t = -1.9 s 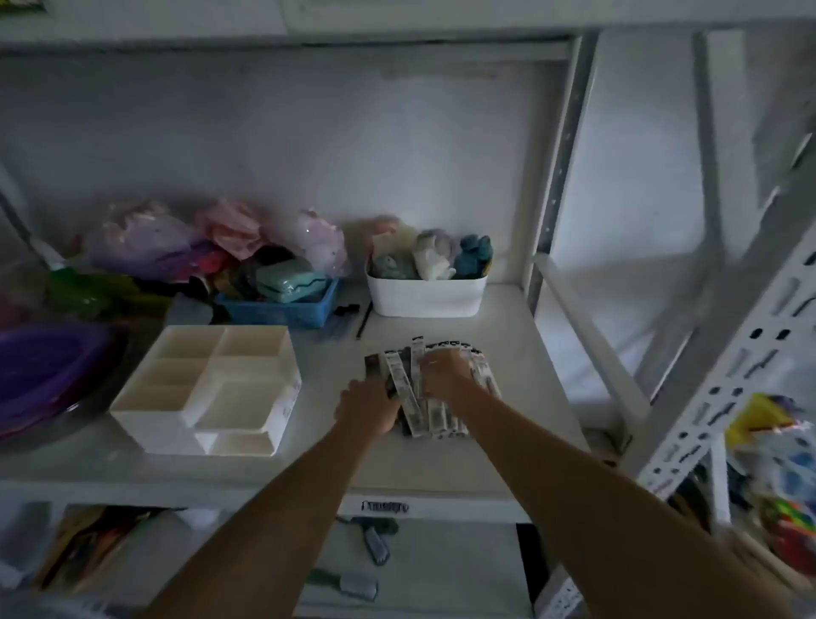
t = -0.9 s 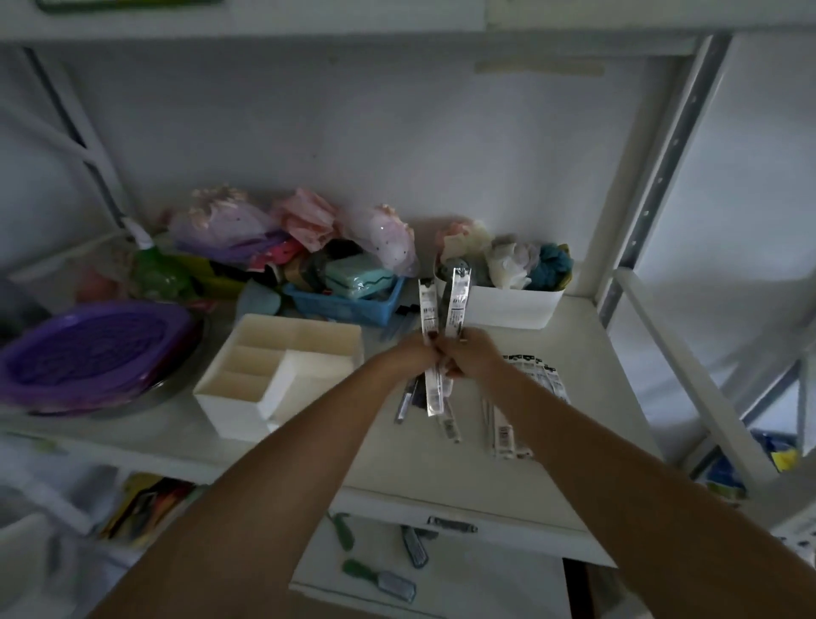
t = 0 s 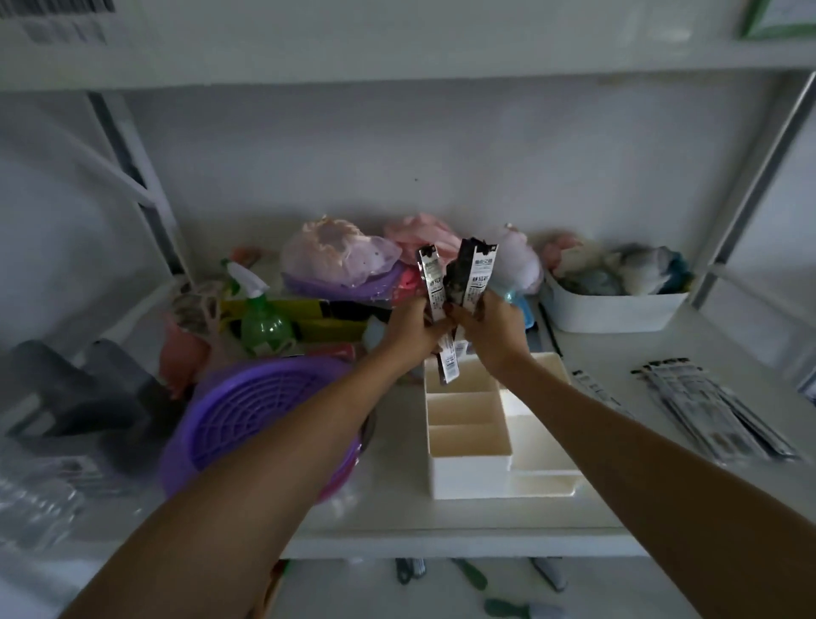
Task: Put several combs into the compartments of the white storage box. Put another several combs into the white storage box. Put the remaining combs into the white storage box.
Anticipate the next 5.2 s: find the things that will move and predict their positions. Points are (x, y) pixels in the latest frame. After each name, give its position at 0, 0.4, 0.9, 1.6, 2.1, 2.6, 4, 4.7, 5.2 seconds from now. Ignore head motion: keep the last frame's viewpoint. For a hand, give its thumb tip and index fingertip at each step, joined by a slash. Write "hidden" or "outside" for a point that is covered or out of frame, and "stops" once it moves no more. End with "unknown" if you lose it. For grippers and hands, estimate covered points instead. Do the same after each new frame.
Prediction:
bunch of packaged combs: (453, 306) (461, 319) (456, 362) (472, 370) (472, 370) (472, 370) hidden hidden hidden
bunch of packaged combs: hidden hidden hidden hidden (704, 412) (710, 409) (471, 367) (461, 359) (461, 359)
left hand: (454, 318)/(442, 313) (464, 333)/(453, 323) (452, 357)/(458, 308) (659, 386)/(626, 358) (707, 409)/(669, 414) (714, 413)/(691, 406) (468, 338)/(460, 362) (711, 385)/(693, 363) (723, 423)/(699, 420)
right hand: (450, 306)/(463, 307) (462, 318)/(470, 315) (458, 344)/(447, 330) (672, 380)/(668, 359) (705, 416)/(698, 391) (730, 385)/(702, 371) (480, 354)/(471, 311) (692, 385)/(684, 366) (733, 409)/(718, 407)

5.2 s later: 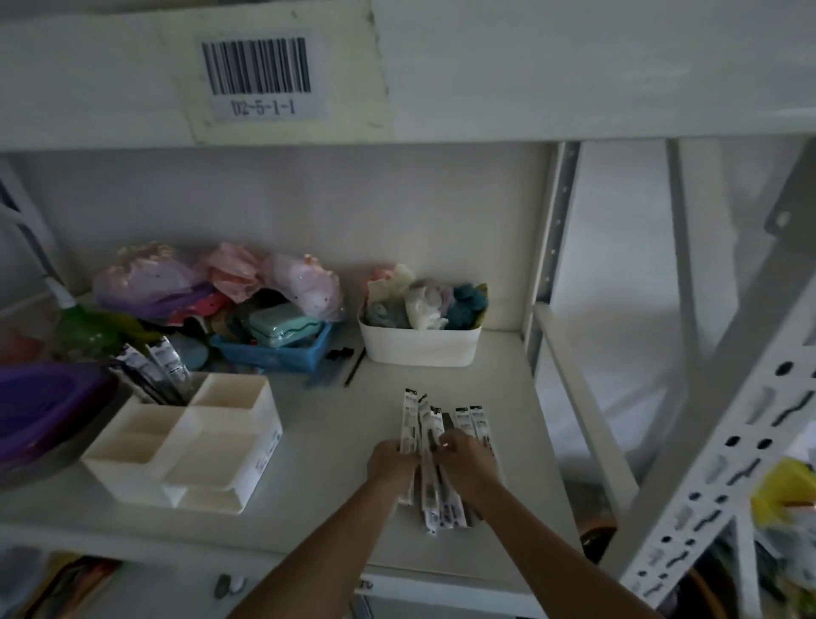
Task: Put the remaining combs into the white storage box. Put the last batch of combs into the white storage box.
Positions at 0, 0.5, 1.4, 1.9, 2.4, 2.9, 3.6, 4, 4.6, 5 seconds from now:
bunch of packaged combs: (427, 462) (420, 467) (327, 344) (149, 303) (154, 362) (153, 388) (155, 372) (155, 372) (155, 372) hidden
bunch of packaged combs: hidden hidden hidden hidden hidden hidden (432, 469) (435, 470) (320, 349) (140, 314)
left hand: (424, 461)/(419, 457) (438, 468)/(405, 457) (316, 359)/(318, 352) (163, 320)/(161, 286) (168, 344)/(168, 309) (169, 362)/(176, 364) (418, 461)/(387, 459) (431, 476)/(414, 458) (321, 358)/(319, 350) (131, 319)/(132, 309)
right hand: (436, 448)/(435, 446) (440, 454)/(427, 443) (335, 357)/(333, 348) (183, 316)/(195, 275) (202, 379)/(205, 352) (169, 387)/(192, 352) (418, 462)/(450, 431) (447, 462)/(444, 457) (338, 354)/(327, 350) (155, 324)/(140, 328)

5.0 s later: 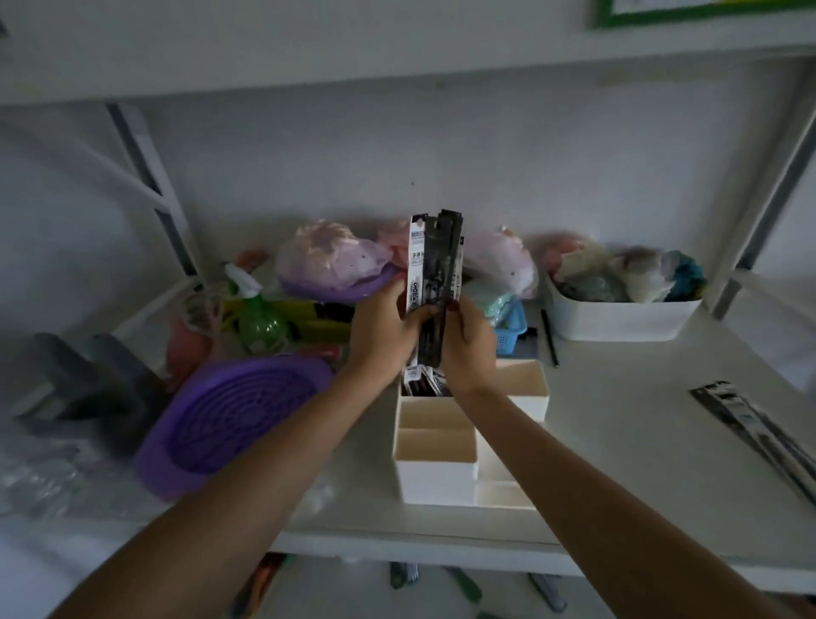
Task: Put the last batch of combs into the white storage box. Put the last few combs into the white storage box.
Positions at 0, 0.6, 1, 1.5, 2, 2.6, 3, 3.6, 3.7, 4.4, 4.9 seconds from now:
bunch of packaged combs: (432, 296) (438, 338) (446, 356) (456, 359) (456, 359) (456, 359) (456, 359) hidden hidden hidden hidden
bunch of packaged combs: (762, 440) (762, 440) (762, 440) (762, 440) (761, 440) (774, 460) (664, 369) (434, 313) (429, 322) (428, 343) (446, 359)
left hand: (433, 301)/(421, 291) (449, 352)/(411, 284) (443, 364)/(446, 330) (455, 345)/(441, 309) (733, 440)/(693, 412) (805, 465)/(800, 452) (673, 370)/(647, 361) (439, 315)/(423, 316) (433, 327)/(416, 324) (425, 334)/(421, 315) (436, 316)/(428, 324)
right hand: (454, 307)/(434, 312) (466, 345)/(458, 328) (449, 357)/(455, 310) (472, 343)/(475, 308) (735, 429)/(739, 399) (775, 455)/(776, 458) (679, 382)/(665, 382) (448, 326)/(446, 323) (444, 335)/(440, 328) (438, 331)/(442, 317) (459, 359)/(461, 355)

